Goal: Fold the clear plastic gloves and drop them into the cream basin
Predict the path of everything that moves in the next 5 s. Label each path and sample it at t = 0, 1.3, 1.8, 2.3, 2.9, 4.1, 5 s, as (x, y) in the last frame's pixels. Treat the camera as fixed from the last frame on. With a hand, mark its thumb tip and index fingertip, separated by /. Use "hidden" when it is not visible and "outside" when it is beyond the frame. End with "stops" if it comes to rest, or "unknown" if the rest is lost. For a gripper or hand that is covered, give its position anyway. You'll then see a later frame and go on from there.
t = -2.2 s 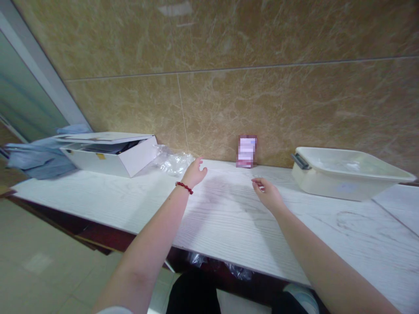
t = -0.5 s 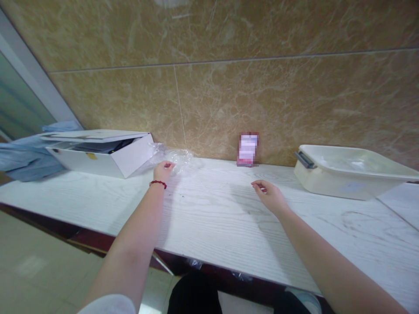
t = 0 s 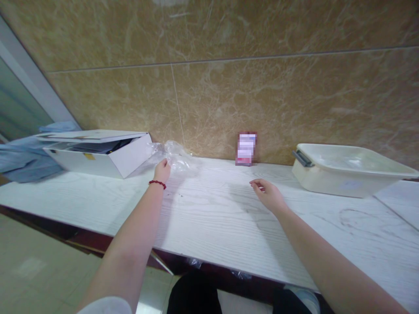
clear plastic glove: (177, 157) (253, 175) (249, 170) (239, 172) (233, 168) (249, 193) (258, 180)
left hand: (172, 161)/(174, 163) (243, 181)/(235, 170) (234, 173)/(227, 163) (222, 166)/(213, 157) (219, 162)/(207, 151) (242, 191)/(248, 189) (234, 175)/(230, 173)
right hand: (253, 185)/(250, 185) (255, 179)/(251, 183) (256, 179)/(252, 184) (254, 181)/(249, 183) (242, 204)/(239, 202) (247, 190)/(245, 192) (273, 169)/(272, 172)

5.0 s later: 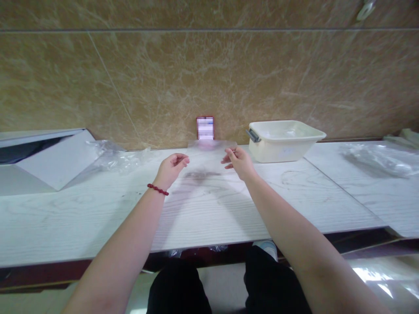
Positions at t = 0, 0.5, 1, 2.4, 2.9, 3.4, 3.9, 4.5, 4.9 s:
clear plastic glove: (208, 160) (205, 166) (204, 165) (215, 160) (215, 170) (215, 173) (217, 174) (216, 177) (214, 177)
left hand: (190, 160)/(188, 159) (186, 156)/(186, 158) (185, 157)/(183, 156) (197, 176)/(197, 177) (195, 188)/(198, 189) (201, 178)/(208, 177) (217, 186)/(221, 177) (203, 178)/(203, 168) (191, 174)/(191, 166)
right hand: (226, 149)/(227, 152) (227, 148)/(227, 152) (221, 151)/(223, 155) (228, 180)/(223, 177) (229, 196)/(220, 193) (229, 198)/(221, 197) (230, 199)/(221, 198) (232, 205)/(222, 198) (231, 203)/(223, 199)

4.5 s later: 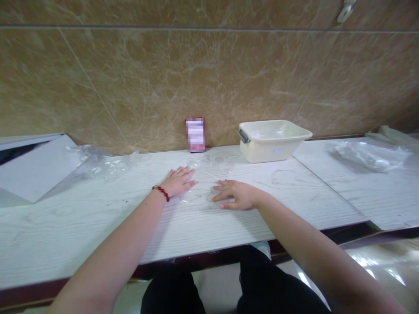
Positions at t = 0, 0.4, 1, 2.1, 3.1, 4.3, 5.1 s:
clear plastic glove: (206, 181) (205, 180) (205, 180) (203, 176) (205, 175) (205, 177) (197, 180)
left hand: (194, 182)/(194, 171) (181, 178)/(181, 170) (185, 184)/(174, 173) (215, 203)/(215, 187) unknown

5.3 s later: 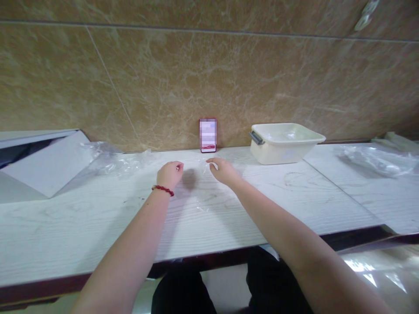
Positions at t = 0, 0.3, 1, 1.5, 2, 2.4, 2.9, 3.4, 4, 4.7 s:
left hand: (184, 166)/(184, 167) (186, 173)/(181, 171) (189, 169)/(189, 166) (198, 169)/(193, 162) (202, 171)/(197, 164) (204, 172)/(199, 165) (198, 174)/(196, 168) (199, 188)/(200, 181) (200, 182)/(201, 178) (202, 187)/(202, 177)
right hand: (211, 166)/(206, 163) (209, 182)/(201, 180) (210, 184)/(202, 183) (208, 184)/(203, 184) (208, 182)/(206, 178) (208, 179)/(204, 167) (211, 177)/(205, 174) (213, 177)/(208, 176) (217, 178)/(211, 180) (218, 178)/(213, 181)

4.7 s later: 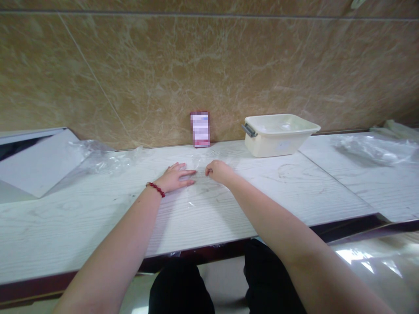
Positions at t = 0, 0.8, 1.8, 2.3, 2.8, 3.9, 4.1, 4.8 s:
clear plastic glove: (204, 175) (205, 176) (206, 176) (207, 175) (210, 176) stops
left hand: (194, 182)/(195, 172) (193, 182)/(195, 176) (191, 177)/(191, 178) (193, 184)/(194, 173) (191, 184)/(193, 171) (191, 176)/(192, 169) (191, 176)/(192, 169) (189, 168)/(190, 163)
right hand: (211, 173)/(206, 175) (212, 172)/(207, 175) (206, 179)/(204, 172) (206, 180)/(204, 172) (221, 171)/(219, 164) (237, 159)/(237, 158) (237, 157)/(237, 157) (231, 162)/(233, 151)

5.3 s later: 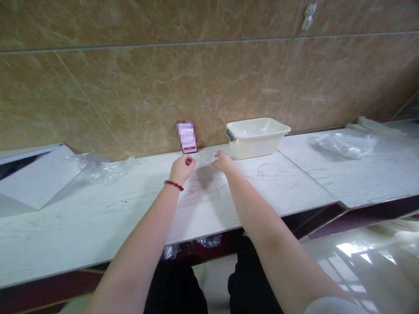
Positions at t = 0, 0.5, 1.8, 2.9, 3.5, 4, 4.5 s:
left hand: (194, 162)/(193, 163) (201, 166)/(199, 159) (198, 168)/(199, 166) (202, 170)/(203, 165) (204, 168)/(206, 163) (202, 170)/(202, 166) (201, 170)/(202, 166)
right hand: (214, 164)/(214, 158) (208, 163)/(209, 163) (210, 172)/(206, 166) (213, 164)/(208, 165) (212, 165)/(206, 167) (212, 163)/(208, 166) (213, 170)/(211, 167)

